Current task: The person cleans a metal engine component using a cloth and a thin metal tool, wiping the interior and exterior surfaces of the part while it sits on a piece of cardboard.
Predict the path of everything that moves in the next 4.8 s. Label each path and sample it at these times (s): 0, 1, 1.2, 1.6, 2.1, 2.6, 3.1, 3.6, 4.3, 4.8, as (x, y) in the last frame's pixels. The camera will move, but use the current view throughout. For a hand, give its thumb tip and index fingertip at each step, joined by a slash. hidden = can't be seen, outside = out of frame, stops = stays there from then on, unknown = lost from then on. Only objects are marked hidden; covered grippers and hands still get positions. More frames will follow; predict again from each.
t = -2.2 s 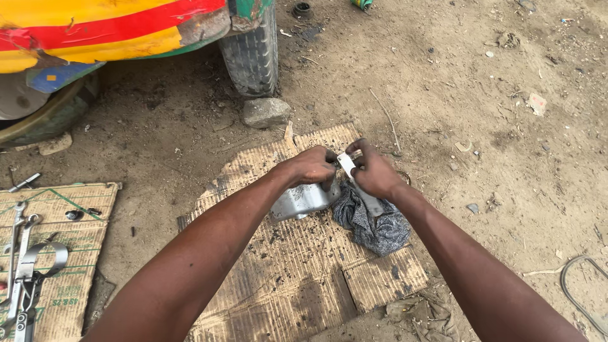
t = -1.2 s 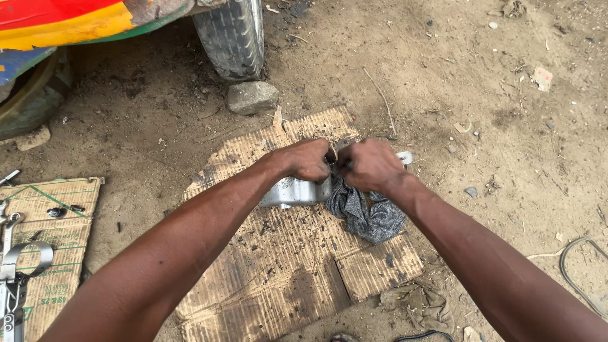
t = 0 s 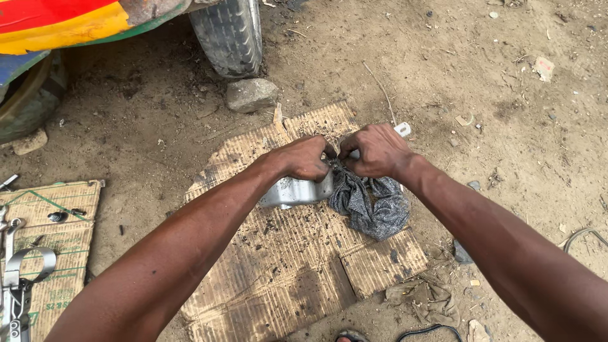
flat metal blade tool: (375, 143) (381, 135) (387, 130) (372, 140) (380, 141) (365, 123) (340, 136) (342, 126) (334, 132) (350, 112)
left hand: (313, 173)/(330, 153) (312, 174)/(323, 168) (312, 174)/(321, 169) (313, 173)/(320, 168) (310, 172)/(322, 155) (314, 168)/(322, 152) (317, 164)/(323, 154) (313, 163)/(321, 152) (312, 165)/(321, 157) (313, 165)/(318, 158)
right hand: (351, 155)/(348, 162) (357, 153)/(354, 157) (357, 143)/(360, 151) (347, 161)/(348, 165) (355, 146)/(352, 148) (348, 134)/(347, 135) (337, 144)/(333, 146) (342, 139)/(334, 138) (334, 141)/(334, 142) (333, 140)/(329, 139)

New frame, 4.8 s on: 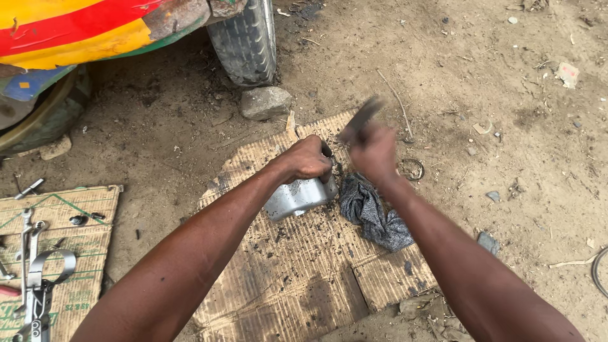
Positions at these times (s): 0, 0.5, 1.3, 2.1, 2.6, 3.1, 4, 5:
flat metal blade tool: (359, 121) (356, 121) (346, 128) (345, 136) (344, 134) (336, 141) (340, 147) (341, 144)
left hand: (321, 174)/(327, 166) (318, 176)/(319, 144) (315, 175)/(318, 141) (309, 174)/(315, 135) (311, 174)/(316, 136) (314, 172)/(313, 133) (312, 176)/(312, 133) (308, 174)/(313, 133)
right hand: (342, 148)/(337, 147) (344, 139)/(340, 138) (338, 142)/(334, 142) (328, 155)/(328, 152) (328, 150)/(327, 150) (331, 145)/(330, 147) (331, 146)/(332, 147) (329, 152)/(326, 153)

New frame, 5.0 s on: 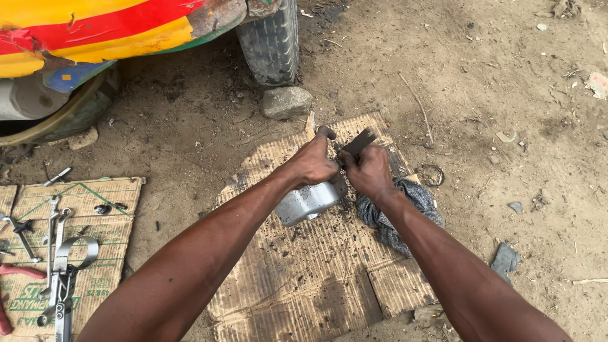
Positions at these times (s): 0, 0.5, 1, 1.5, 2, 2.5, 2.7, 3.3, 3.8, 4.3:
silver metal engine cover: (309, 199) (309, 199) (309, 198) (308, 198) (307, 198) (307, 196) (306, 198) (303, 182) (315, 171) (309, 160)
flat metal blade tool: (356, 145) (352, 149) (348, 141) (350, 140) (360, 144) (350, 147) (362, 146) (378, 137) (373, 123) (317, 155)
left hand: (323, 174)/(329, 134) (324, 176)/(331, 135) (325, 175)/(328, 136) (324, 175)/(329, 137) (322, 177)/(328, 138) (323, 173)/(326, 134) (322, 173)/(326, 136) (332, 145)/(324, 134) (319, 130)/(317, 140) (304, 123)/(309, 141)
right hand: (344, 153)/(341, 154) (345, 157)/(343, 158) (348, 158)/(344, 159) (347, 159)/(342, 157) (343, 156)/(345, 158) (341, 150)/(343, 154) (339, 153)/(339, 152) (348, 147)/(350, 149) (339, 143)/(344, 146) (299, 172)/(300, 166)

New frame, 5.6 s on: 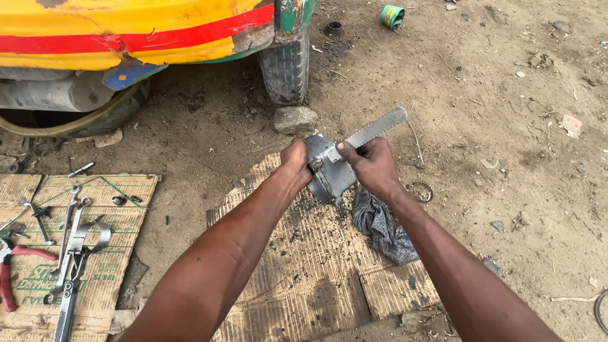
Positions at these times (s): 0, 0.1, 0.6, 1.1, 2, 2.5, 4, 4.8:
silver metal engine cover: (330, 170) (329, 169) (332, 163) (333, 163) (321, 155) (324, 149) (331, 141) (326, 144)
flat metal blade tool: (369, 133) (374, 125) (376, 105) (379, 121) (362, 150) (354, 153) (372, 139) (364, 142)
left hand: (302, 143)/(314, 143) (300, 142)/(313, 143) (299, 145)/(311, 142) (298, 154)/(313, 155) (297, 121)/(308, 122) (323, 126)/(330, 127) (317, 111)/(326, 106) (300, 122)/(313, 116)
right hand: (342, 147)/(342, 153) (341, 141)/(341, 149) (339, 137)/(337, 133) (339, 142)/(336, 139) (343, 164)/(343, 167) (332, 169)/(329, 164) (341, 157)/(337, 155) (338, 160)/(334, 157)

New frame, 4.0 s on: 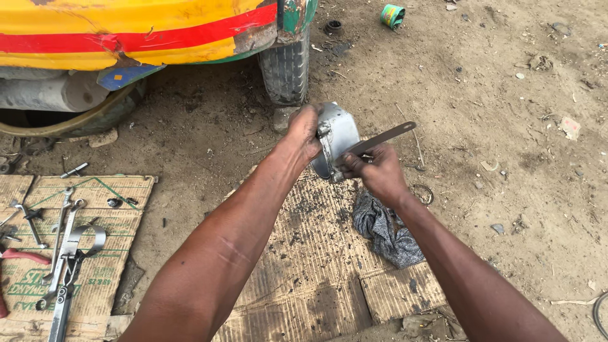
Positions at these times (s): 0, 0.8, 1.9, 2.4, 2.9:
flat metal blade tool: (377, 141) (369, 143) (368, 144) (375, 142) (362, 139)
left hand: (320, 111)/(329, 106) (303, 121)/(316, 116) (301, 117)/(313, 113) (298, 119)/(310, 115) (300, 124)/(311, 119)

